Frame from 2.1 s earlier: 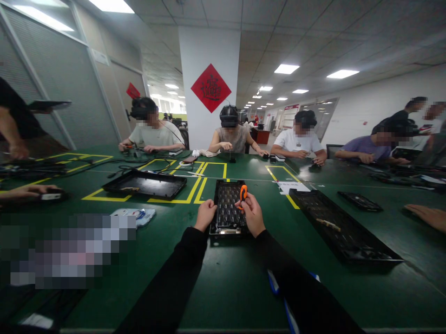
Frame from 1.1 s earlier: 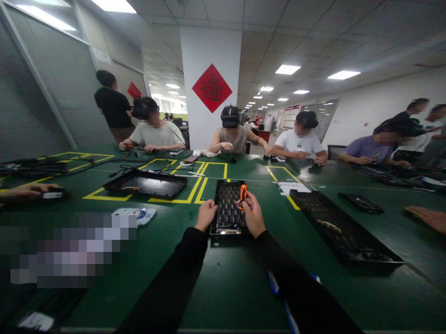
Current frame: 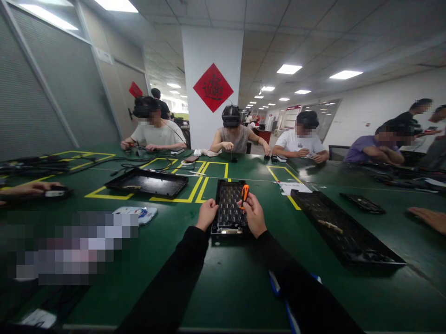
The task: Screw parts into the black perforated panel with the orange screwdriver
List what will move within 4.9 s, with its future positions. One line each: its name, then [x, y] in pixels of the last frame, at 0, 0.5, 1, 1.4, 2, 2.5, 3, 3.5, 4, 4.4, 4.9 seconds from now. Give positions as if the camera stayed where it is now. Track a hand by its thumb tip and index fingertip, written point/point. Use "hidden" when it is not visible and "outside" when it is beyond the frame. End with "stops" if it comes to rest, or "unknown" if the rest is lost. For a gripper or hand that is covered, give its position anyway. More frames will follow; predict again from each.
orange screwdriver: [245, 195] [243, 196] [243, 195] [243, 195] [245, 195] [244, 194] [245, 194] [245, 194] [255, 191] [216, 176] [210, 200]
right hand: [245, 202]/[244, 192] [239, 205]/[239, 199] [243, 202]/[241, 194] [239, 204]/[243, 194] [245, 202]/[244, 193] [241, 203]/[242, 195] [246, 201]/[246, 192] [246, 200]/[246, 192] [252, 198]/[256, 190] [251, 195]/[255, 189] [265, 198]/[267, 206]

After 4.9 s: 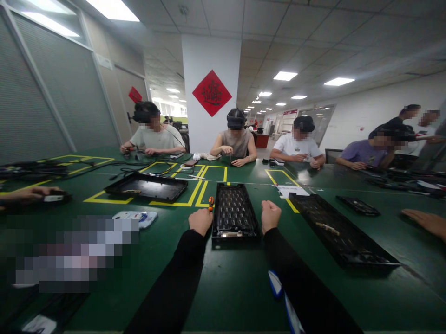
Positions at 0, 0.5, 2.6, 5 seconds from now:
black perforated panel with metal bracket: [233, 212] [233, 211] [338, 229] [332, 230]
left hand: [212, 212]/[207, 218] [214, 212]/[207, 215] [218, 223]/[221, 213] [210, 212]/[214, 210]
right hand: [264, 202]/[266, 209] [248, 211]/[249, 211] [367, 229]/[366, 234] [351, 257]/[360, 262]

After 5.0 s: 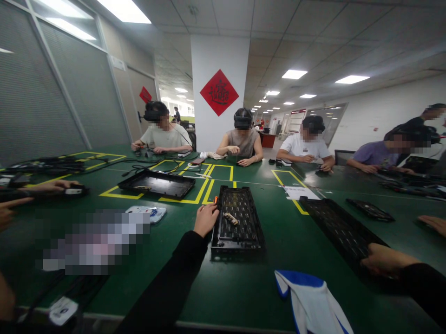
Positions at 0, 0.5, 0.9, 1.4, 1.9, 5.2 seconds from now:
right hand: [362, 262]/[371, 268] [348, 235]/[351, 240] [369, 258]/[368, 255] [380, 264]/[380, 264] [371, 251]/[368, 253] unknown

